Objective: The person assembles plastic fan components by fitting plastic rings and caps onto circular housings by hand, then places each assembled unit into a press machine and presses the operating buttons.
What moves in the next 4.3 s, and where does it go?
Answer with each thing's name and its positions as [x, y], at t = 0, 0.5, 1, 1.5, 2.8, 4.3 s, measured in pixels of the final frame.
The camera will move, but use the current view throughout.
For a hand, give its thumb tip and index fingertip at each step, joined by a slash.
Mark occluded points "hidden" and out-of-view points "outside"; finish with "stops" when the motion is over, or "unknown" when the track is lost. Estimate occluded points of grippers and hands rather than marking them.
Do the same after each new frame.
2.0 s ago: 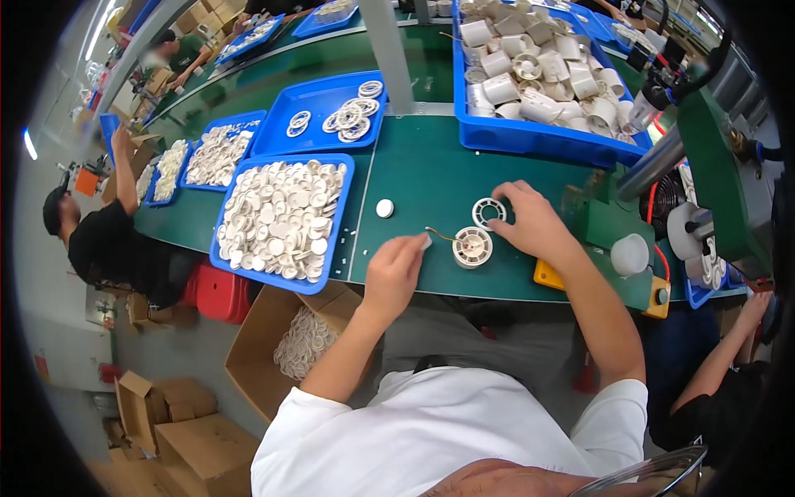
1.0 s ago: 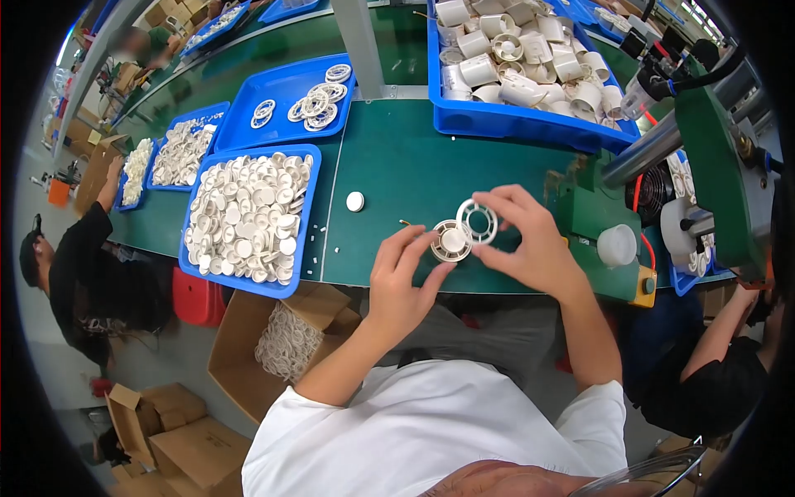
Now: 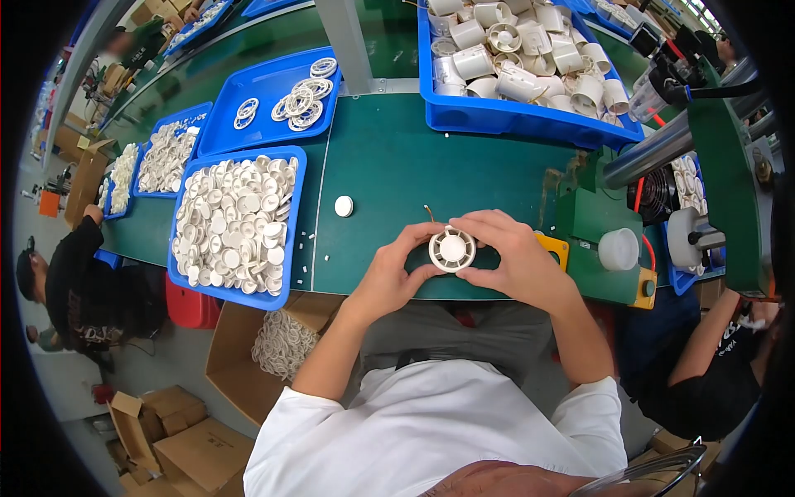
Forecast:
white cylindrical housing with wire: [452, 250] [478, 257] [629, 251] [627, 253] [652, 253] hidden
white slotted plastic ring: [452, 250] [479, 256] [638, 241] [633, 245] [655, 252] hidden
small white round cap: [452, 248] [479, 256] [568, 250] [634, 243] [657, 250] hidden
left hand: [443, 270]/[441, 225] [472, 276]/[475, 232] [634, 258]/[642, 227] [578, 285]/[594, 253] [624, 291]/[651, 242] [522, 99]/[503, 55]
right hand: [465, 272]/[452, 224] [493, 285]/[491, 232] [645, 262]/[652, 228] [643, 292]/[665, 269] [636, 261]/[664, 233] [543, 112]/[556, 75]

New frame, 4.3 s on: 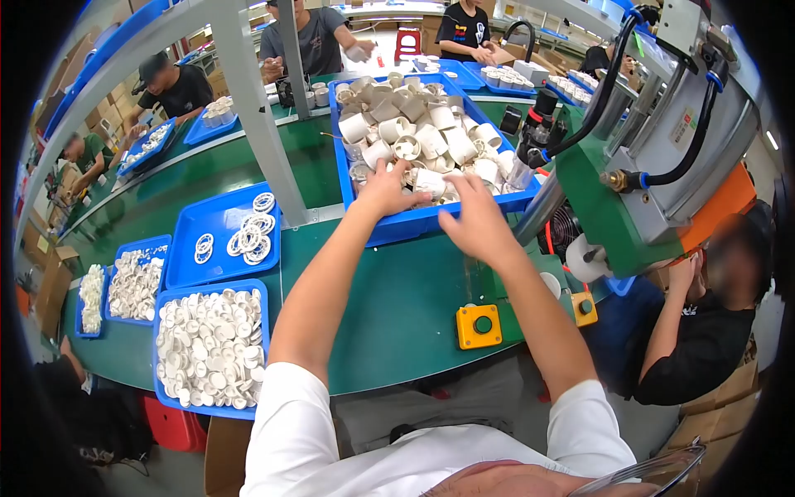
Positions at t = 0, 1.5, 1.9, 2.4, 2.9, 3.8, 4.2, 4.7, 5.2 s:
white cylindrical housing with wire: hidden hidden [390, 271] [352, 302] [322, 327] [325, 333] [316, 336] stops
white cylindrical housing with wire: hidden hidden [365, 214] [292, 282] stops
white cylindrical housing with wire: hidden hidden hidden [358, 282] [341, 277] [341, 277] [341, 277] [341, 277] [338, 254]
white cylindrical housing with wire: hidden [410, 141] [400, 240] [363, 295] [360, 304] [360, 304] [370, 303] [367, 313] [367, 313]
white cylindrical housing with wire: hidden hidden [411, 206] [384, 259] stops
white cylindrical housing with wire: hidden [438, 124] [436, 221] [404, 292] [411, 292] [401, 307] stops
white cylindrical housing with wire: hidden hidden [439, 262] [427, 298] [445, 287] [439, 294] stops
white cylindrical housing with wire: hidden hidden [446, 199] [419, 246] [437, 247] [437, 247] [423, 250] [432, 251] [441, 251]
left hand: [429, 201]/[407, 165] [408, 166]/[406, 119] [398, 269]/[390, 220] [380, 305]/[359, 257] [340, 340]/[319, 306] [340, 332]/[328, 314] [371, 315]/[371, 281] [373, 314]/[365, 278] [351, 268]/[335, 247]
right hand: [443, 212]/[447, 177] [427, 160]/[435, 132] [426, 268]/[434, 234] [416, 314]/[423, 266] [444, 306]/[446, 269] [405, 324]/[407, 304] [420, 253]/[428, 233] [406, 238]/[420, 235] [383, 274]/[377, 237]

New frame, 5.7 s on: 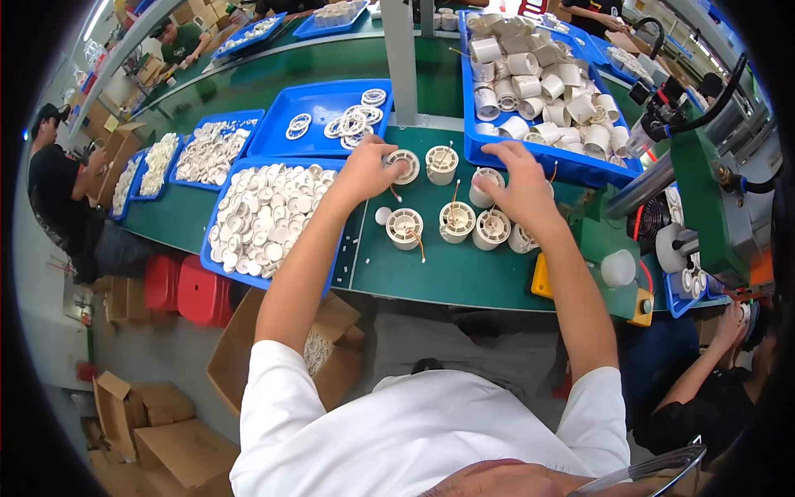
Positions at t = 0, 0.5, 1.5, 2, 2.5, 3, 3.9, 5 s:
white cylindrical housing with wire: [404, 227] [403, 227] [425, 257] [425, 257] [425, 257] [426, 256] [427, 256] [628, 264]
white slotted plastic ring: hidden hidden hidden [353, 124] [373, 128] [457, 249] [427, 257] [635, 259]
small white round cap: hidden hidden hidden hidden [316, 230] [428, 257] [428, 257] hidden
left hand: [405, 168]/[397, 156] [370, 235]/[384, 214] [345, 256]/[341, 241] [318, 238]/[313, 228] [320, 238]/[316, 213] [426, 268]/[426, 251] [424, 278]/[414, 232] [635, 274]/[641, 244]
right hand: [479, 181]/[488, 150] [436, 228]/[407, 213] [402, 228]/[435, 204] [362, 132]/[356, 121] [383, 129]/[381, 115] [466, 251]/[467, 226] [424, 273]/[426, 233] [636, 269]/[649, 247]

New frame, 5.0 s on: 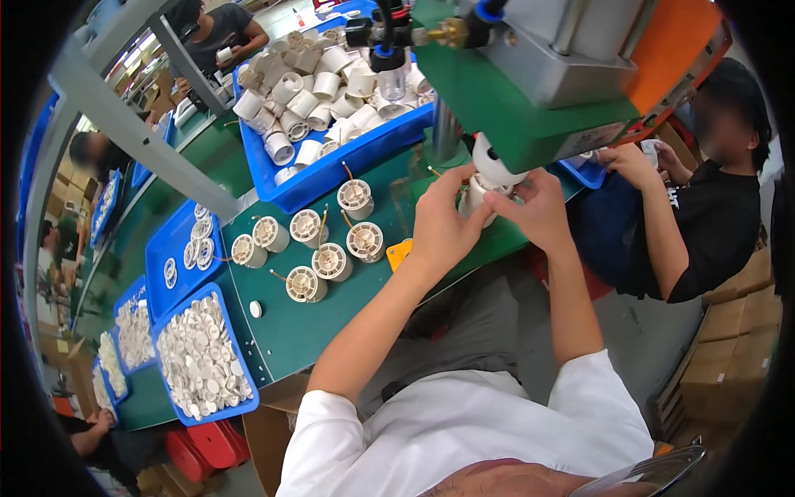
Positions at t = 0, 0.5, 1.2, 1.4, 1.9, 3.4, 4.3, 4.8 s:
small white round cap: [256, 308] [256, 308] [256, 308] [256, 308] [256, 308] [256, 308] [251, 305] [312, 318]
white cylindrical housing with wire: [482, 196] [481, 204] [481, 204] [481, 204] [505, 192] hidden hidden hidden
white cylindrical housing with wire: [306, 285] [306, 285] [306, 285] [306, 285] [306, 285] [314, 320] stops
white slotted plastic ring: [487, 185] [486, 190] [497, 190] [500, 190] [509, 191] hidden hidden hidden
small white round cap: hidden [486, 188] [498, 188] [501, 188] [510, 188] hidden hidden hidden
white slotted plastic ring: hidden hidden hidden hidden hidden hidden [204, 254] [290, 283]
left hand: [492, 203]/[474, 170] [456, 260]/[443, 228] [438, 279]/[431, 267] [445, 276]/[438, 259] [499, 248]/[482, 186] [295, 325]/[287, 321] [256, 311]/[244, 307] [321, 329]/[304, 317]
right hand: [490, 197]/[493, 163] [528, 212]/[542, 185] [533, 222]/[536, 204] [530, 222]/[538, 204] [482, 214]/[505, 170] [312, 341]/[295, 305] [211, 249]/[209, 245] [296, 273]/[280, 260]

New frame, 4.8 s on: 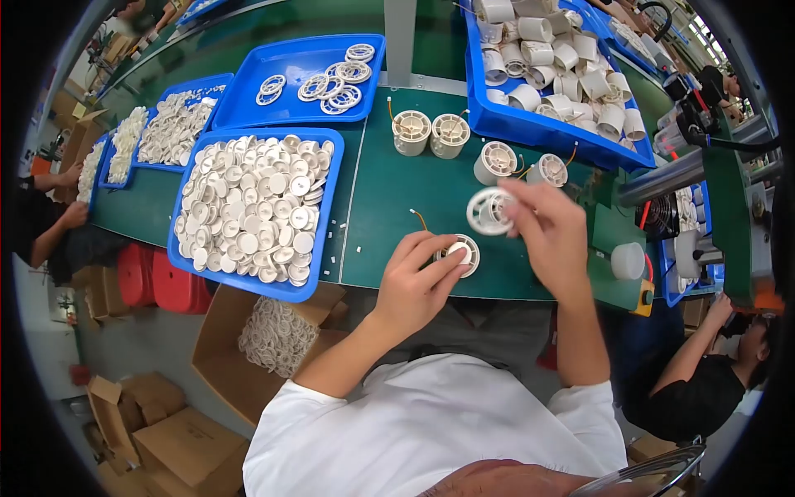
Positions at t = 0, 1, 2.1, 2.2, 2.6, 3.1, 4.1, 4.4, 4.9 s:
small white round cap: [460, 253] [459, 254] [643, 266] [651, 258] hidden hidden hidden hidden [658, 265]
white cylindrical housing with wire: [458, 256] [459, 255] [639, 265] [646, 256] [640, 230] [639, 260] [622, 260] [622, 260] [645, 259]
white slotted plastic ring: [492, 211] [460, 256] [644, 266] [651, 258] [649, 229] [652, 258] hidden hidden [659, 267]
left hand: [461, 269]/[464, 250] [448, 285]/[444, 229] [633, 285]/[647, 247] [643, 279]/[655, 243] [646, 251]/[649, 216] [647, 275]/[656, 242] [564, 295]/[580, 282] [574, 297]/[591, 285] [633, 308]/[661, 260]
right hand: [508, 208]/[501, 183] [454, 286]/[466, 236] [631, 280]/[651, 246] [642, 271]/[655, 243] [650, 239]/[659, 216] [651, 269]/[663, 246] [633, 305]/[647, 290] [636, 307]/[652, 300] [635, 268]/[660, 252]

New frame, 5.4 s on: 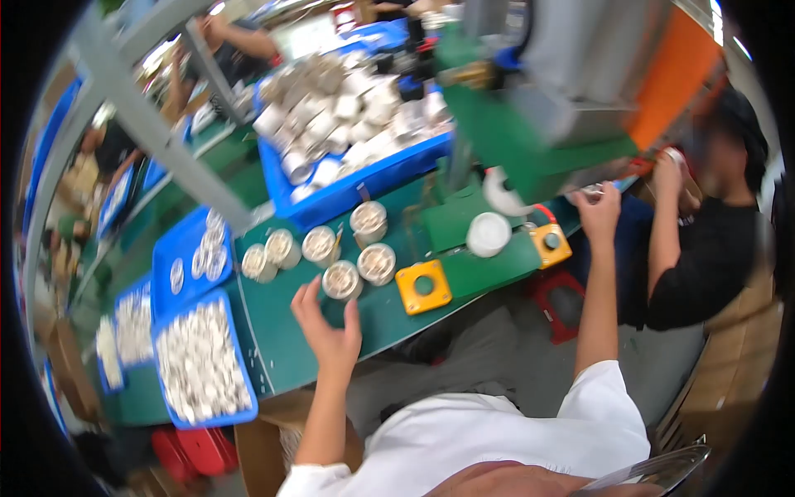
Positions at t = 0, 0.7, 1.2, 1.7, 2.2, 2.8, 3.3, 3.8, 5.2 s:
white cylindrical housing with wire: [342, 281] [331, 324] [325, 330] [325, 329] [325, 329] [325, 329] [325, 329] [320, 326] [413, 292]
white slotted plastic ring: hidden hidden hidden hidden [210, 269] [368, 324] [358, 328] [318, 325] [413, 291]
white slotted plastic ring: hidden hidden hidden hidden [232, 275] [253, 306] stops
small white round cap: hidden hidden hidden hidden hidden [291, 348] [318, 323] [317, 324] [413, 290]
left hand: [349, 303]/[317, 279] [325, 307]/[323, 307] [313, 318]/[311, 321] [221, 356]/[215, 340] [258, 353]/[248, 344] [300, 354]/[289, 345] [324, 333]/[317, 325] [337, 337]/[302, 315] [414, 310]/[394, 274]
right hand: [579, 191]/[595, 181] [355, 360]/[345, 310] [317, 351]/[297, 297] [224, 264]/[220, 258] [227, 277]/[218, 270] [363, 340]/[377, 328] [375, 342]/[347, 321] [322, 345]/[311, 311] [409, 319]/[416, 267]

